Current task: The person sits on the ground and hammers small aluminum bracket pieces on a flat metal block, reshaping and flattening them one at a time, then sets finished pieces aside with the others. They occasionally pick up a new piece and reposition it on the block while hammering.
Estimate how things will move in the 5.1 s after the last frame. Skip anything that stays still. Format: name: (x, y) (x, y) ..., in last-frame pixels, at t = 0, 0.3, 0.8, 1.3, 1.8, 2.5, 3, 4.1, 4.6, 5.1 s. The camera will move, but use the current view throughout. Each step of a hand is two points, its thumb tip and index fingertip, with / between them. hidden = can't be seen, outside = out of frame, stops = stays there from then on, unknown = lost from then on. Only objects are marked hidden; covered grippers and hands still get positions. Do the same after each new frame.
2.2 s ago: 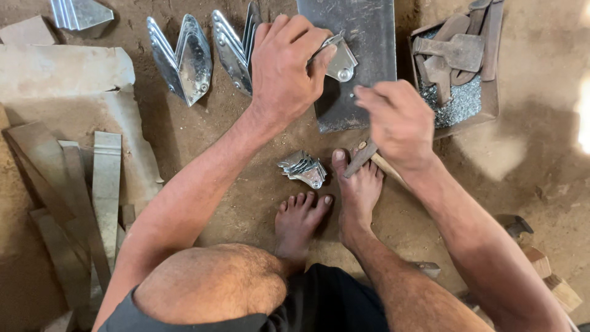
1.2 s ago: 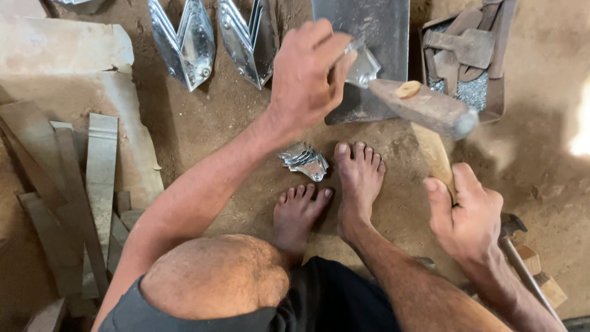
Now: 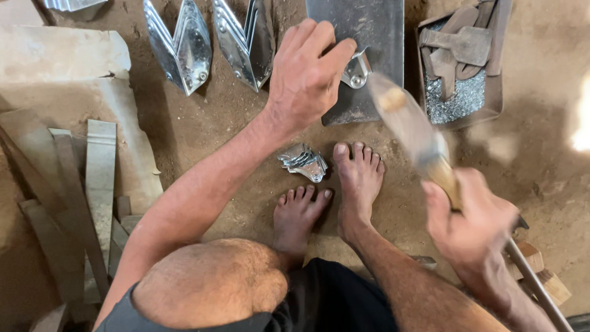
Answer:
wooden-handled hammer: (419, 143) (532, 198) (394, 180) (383, 179) stops
small metal bracket: (357, 70) (353, 57) (325, 148) hidden hidden hidden hidden hidden hidden hidden
stack of small metal brackets: (303, 162) (303, 162) (303, 162) (307, 168) (311, 165) (378, 62) (370, 66) (350, 51) (120, 279) outside
left hand: (341, 55)/(349, 41) (345, 46)/(345, 35) (320, 137)/(317, 129) (311, 173)/(290, 147) (297, 162)/(305, 144) (356, 83)/outside (361, 86)/outside (344, 61)/(364, 34) (135, 277)/(105, 254) outside
right hand: (432, 174)/(448, 167) (428, 219)/(437, 203) (402, 204)/(414, 208) (411, 128)/(429, 106) (355, 156)/(380, 125) (358, 77)/(400, 7) (367, 84)/(394, 32) outside (296, 42)/outside (166, 271)/(58, 249)

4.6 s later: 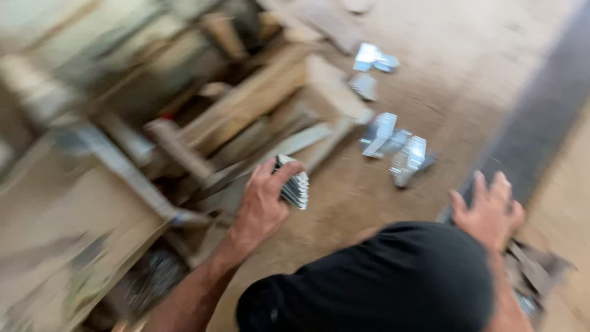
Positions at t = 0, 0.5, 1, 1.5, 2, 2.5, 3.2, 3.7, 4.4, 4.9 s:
wooden-handled hammer: (453, 284) (453, 284) (453, 284) (453, 284) (453, 284) (453, 284) (453, 284) (432, 300) (405, 327) (405, 327)
stack of small metal brackets: (292, 183) (114, 188) (86, 154) (81, 156) stops
left hand: (281, 192)/(302, 167) (96, 191)/(114, 165) (90, 169)/(28, 109) (92, 167)/outside (98, 159)/outside (260, 190)/(263, 156) (428, 139)/(423, 118) (410, 141)/(410, 116) (396, 261)/(390, 254) outside
right hand: (449, 182)/(483, 158) (351, 195)/(337, 144) (357, 217)/(339, 182) (357, 223)/(342, 185) (365, 224)/(345, 186) (519, 170)/(516, 153) (417, 309)/(441, 299) (404, 323)/(420, 314) (468, 289)/(465, 283) (553, 273)/outside

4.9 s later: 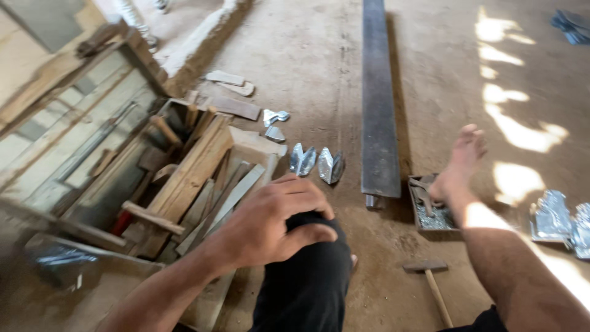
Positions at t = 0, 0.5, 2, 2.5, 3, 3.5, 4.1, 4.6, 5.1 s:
stack of large V-shaped brackets: (331, 166) (331, 166) (334, 168) (340, 182) (336, 183) (337, 182) (337, 178) stops
left hand: (330, 236)/(323, 222) (308, 221)/(307, 212) (357, 157)/(346, 148) (359, 184)/(351, 151) (341, 206)/(345, 162) (342, 202)/(345, 168) (337, 199)/(337, 171) (340, 207)/(340, 173) (335, 215)/(333, 176)
right hand: (423, 170)/(480, 105) (514, 87)/outside (418, 235)/(417, 233) (415, 187)/(424, 184) (413, 191)/(423, 185) (432, 177)/(434, 167) (415, 215)/(413, 200) (443, 199)/(441, 198) (408, 215)/(409, 210)

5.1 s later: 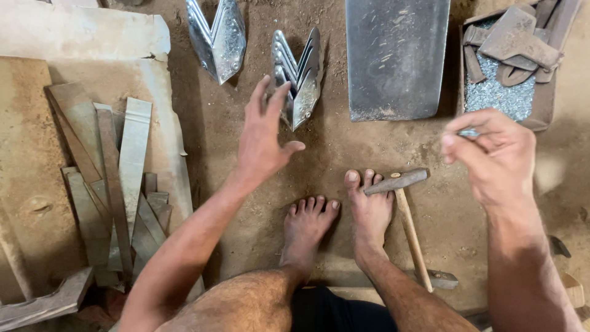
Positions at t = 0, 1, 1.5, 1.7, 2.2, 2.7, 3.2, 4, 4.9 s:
wooden-handled hammer: (404, 203) (403, 201) (455, 175) (459, 160) (466, 153) (434, 133) (474, 182) (425, 142) (393, 201)
large V-shaped metal bracket: (303, 100) (346, 42) (400, 62) (404, 66) (402, 65) (408, 58) (408, 63) (406, 62) (356, 70)
left hand: (310, 138)/(291, 65) (330, 59)/(337, 24) (380, 68)/(376, 42) (383, 75)/(383, 44) (379, 67)/(378, 42) (374, 84)/(388, 39) (377, 79)/(390, 38) (385, 64)/(397, 33) (349, 62)/(349, 71)
right hand: (444, 130)/(448, 119) (388, 220)/(408, 213) (447, 218)/(460, 225) (453, 205)/(462, 204) (455, 202)/(462, 212) (441, 192)/(457, 199) (443, 191)/(455, 185) (421, 180)/(431, 179) (414, 137)/(413, 128)

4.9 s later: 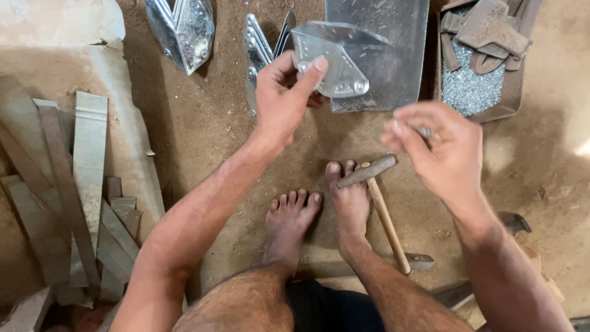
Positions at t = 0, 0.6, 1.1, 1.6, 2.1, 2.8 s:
wooden-handled hammer: (376, 192) (376, 192) (376, 192) (376, 192) (386, 188) (445, 168)
large V-shaped metal bracket: (336, 58) (333, 52) (322, 46) (327, 47) (338, 58) (342, 58)
left hand: (328, 49)/(328, 60) (325, 46)/(327, 53) (313, 32)/(318, 36) (316, 37)/(325, 37) (330, 54)/(329, 60) (334, 58)/(328, 67)
right hand: (395, 127)/(393, 118) (371, 210)/(383, 199) (363, 102)/(371, 94) (365, 101)/(384, 90) (394, 223)/(404, 228) (425, 183)/(435, 182)

